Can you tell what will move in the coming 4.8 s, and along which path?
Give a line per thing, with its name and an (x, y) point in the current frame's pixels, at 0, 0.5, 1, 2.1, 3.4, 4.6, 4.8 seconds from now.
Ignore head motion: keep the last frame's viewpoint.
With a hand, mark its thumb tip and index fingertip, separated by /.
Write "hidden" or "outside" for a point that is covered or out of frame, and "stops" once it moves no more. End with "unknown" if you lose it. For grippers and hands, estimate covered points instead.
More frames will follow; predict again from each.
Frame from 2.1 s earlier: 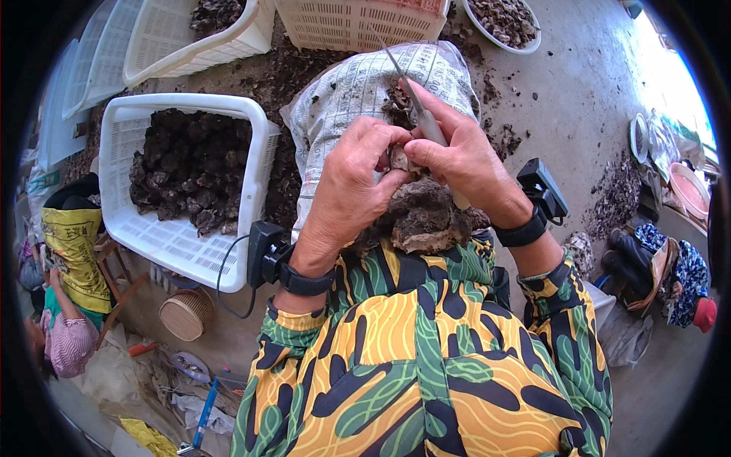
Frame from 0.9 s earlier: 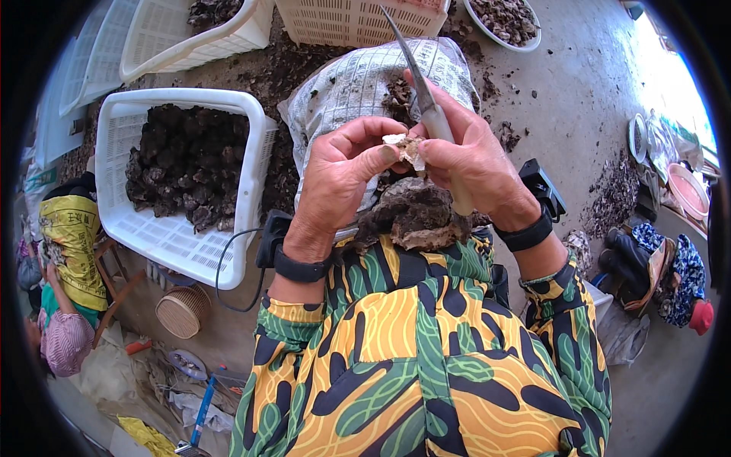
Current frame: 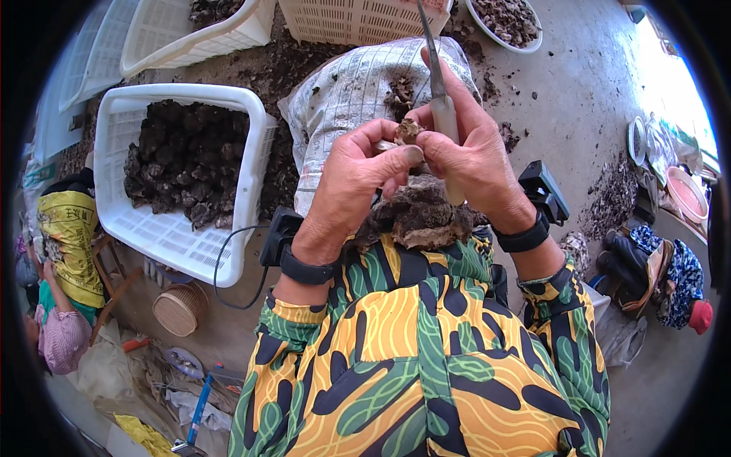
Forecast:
knife with pale handle: (441, 99) (439, 103) (427, 114) (436, 112) (517, 116) (505, 133) (501, 128)
small whitish tuber piece: (405, 133) (409, 141) (397, 156) (405, 159) hidden (389, 137) hidden
left hand: (417, 152)/(411, 142) (412, 151)/(404, 148) (413, 165)/(410, 148) (421, 173)/(410, 157) (381, 152)/(384, 144) (386, 139)/(375, 145) (382, 133)/(380, 139)
right hand: (420, 135)/(433, 55) (423, 143)/(429, 59) (425, 153)/(414, 74) (425, 147)/(422, 88) (499, 125)/(510, 86) (495, 149)/(504, 119) (489, 147)/(498, 112)

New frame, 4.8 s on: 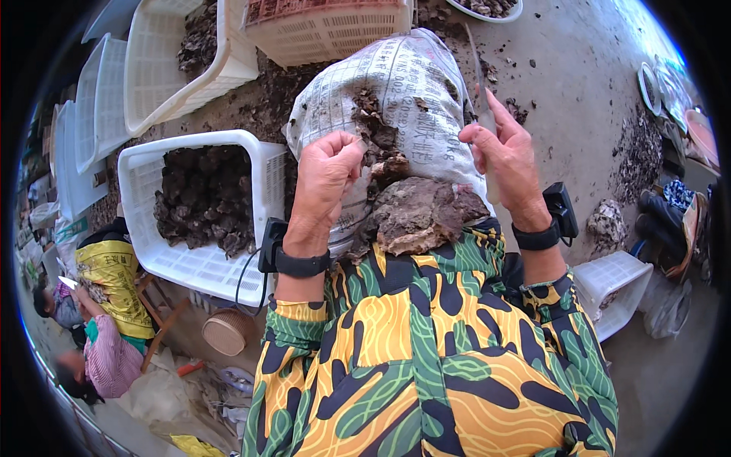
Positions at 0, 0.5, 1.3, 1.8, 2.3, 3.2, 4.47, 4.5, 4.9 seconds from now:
knife with pale handle: (484, 107) (460, 101) (434, 101) (418, 101) (378, 109) (381, 105) (378, 108) (378, 107) (381, 112)
small whitish tuber piece: hidden hidden hidden hidden hidden hidden (378, 153) (378, 153) (361, 167)
left hand: (363, 143)/(363, 149) (345, 130)/(348, 139) (366, 129)/(364, 121) (363, 137)/(358, 135) (385, 163)/(375, 155) (378, 162)/(371, 154) (371, 163)/(363, 172) (371, 164)/(363, 173) (382, 167)/(372, 175)
right hand: (473, 131)/(479, 91) (448, 130)/(450, 82) (439, 140)/(441, 93) (415, 134)/(420, 82) (388, 147)/(382, 87) (392, 145)/(385, 79) (383, 164)/(380, 98) (383, 164)/(380, 99) (389, 153)/(383, 88)

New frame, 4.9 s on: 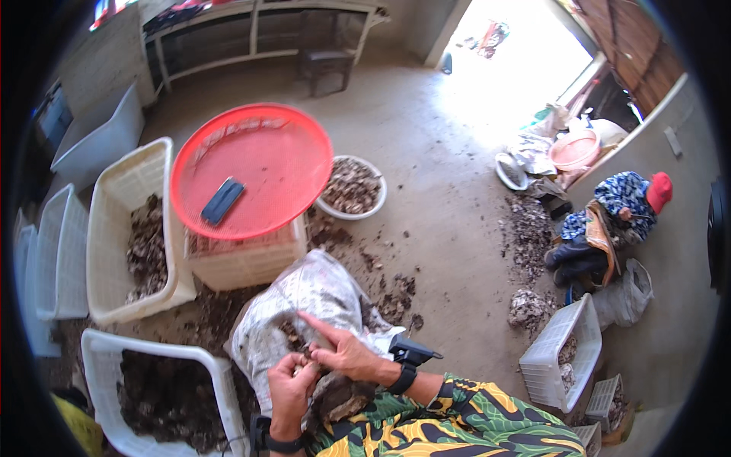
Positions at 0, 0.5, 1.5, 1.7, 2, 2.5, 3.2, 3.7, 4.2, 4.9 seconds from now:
knife with pale handle: (306, 326) (342, 310) (354, 313) (346, 315) (313, 331) (321, 327) (326, 318) (320, 325) (321, 327) (350, 302)
small whitish tuber piece: (303, 363) (307, 351) (287, 356) (288, 354) (302, 350) (309, 352) (303, 345) (308, 346) (311, 347) (293, 354)
left hand: (316, 360)/(311, 367) (305, 355)/(308, 355) (264, 346)/(286, 336) (279, 363)/(288, 334) (302, 354)/(300, 332) (316, 351)/(311, 338) (293, 345)/(300, 347) (299, 344)/(303, 343) (309, 347)/(307, 346) (287, 353)/(290, 346)
right hand: (318, 351)/(304, 308) (338, 328)/(330, 293) (348, 331)/(344, 300) (344, 337)/(337, 303) (318, 356)/(302, 309) (323, 345)/(307, 302) (323, 342)/(314, 296) (319, 351)/(307, 304) (324, 349)/(310, 305) (343, 322)/(341, 282)

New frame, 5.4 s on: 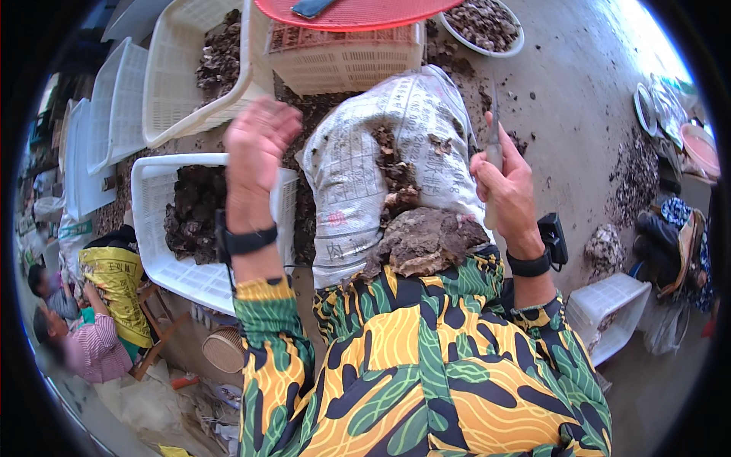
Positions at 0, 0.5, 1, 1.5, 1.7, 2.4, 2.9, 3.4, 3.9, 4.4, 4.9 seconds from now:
knife with pale handle: (495, 143) (478, 143) (446, 151) (435, 151) (447, 144) (443, 141) (471, 135) (480, 144) (483, 149) (475, 148) (489, 151)
brown and white peel fragment: (401, 199) (409, 194) (385, 177) (415, 176) (401, 170) (415, 177) (349, 122) hidden hidden hidden hidden
left hand: (266, 108)/(273, 102) (397, 200)/(397, 188) (369, 175)/(385, 159) (411, 193)/(410, 164) (403, 191)/(395, 158) (401, 188)/(407, 174) (316, 145)/(327, 132) (399, 181)/(399, 160) (377, 160)/(373, 145) (419, 209)/(415, 205) (413, 219)/(408, 171)
right hand: (479, 165)/(488, 119) (464, 164)/(471, 120) (438, 176)/(438, 126) (426, 182)/(422, 117) (438, 171)/(438, 111) (432, 172)/(434, 108) (452, 159)/(461, 107) (467, 162)/(478, 119) (470, 167)/(479, 124) (464, 168)/(473, 123) (477, 167)/(485, 125)

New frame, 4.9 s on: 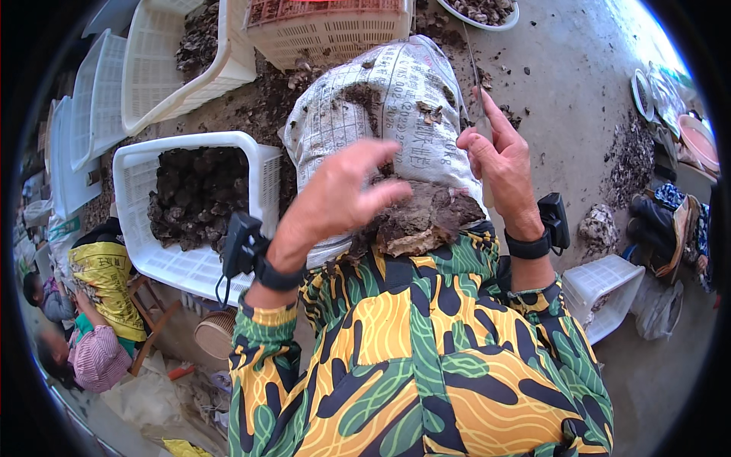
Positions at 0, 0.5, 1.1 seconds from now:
large dark brown tuber chunk: (420, 218) (414, 209) (371, 156)
left hand: (400, 193)/(393, 142) (406, 237)/(401, 173) (326, 125)/(349, 132)

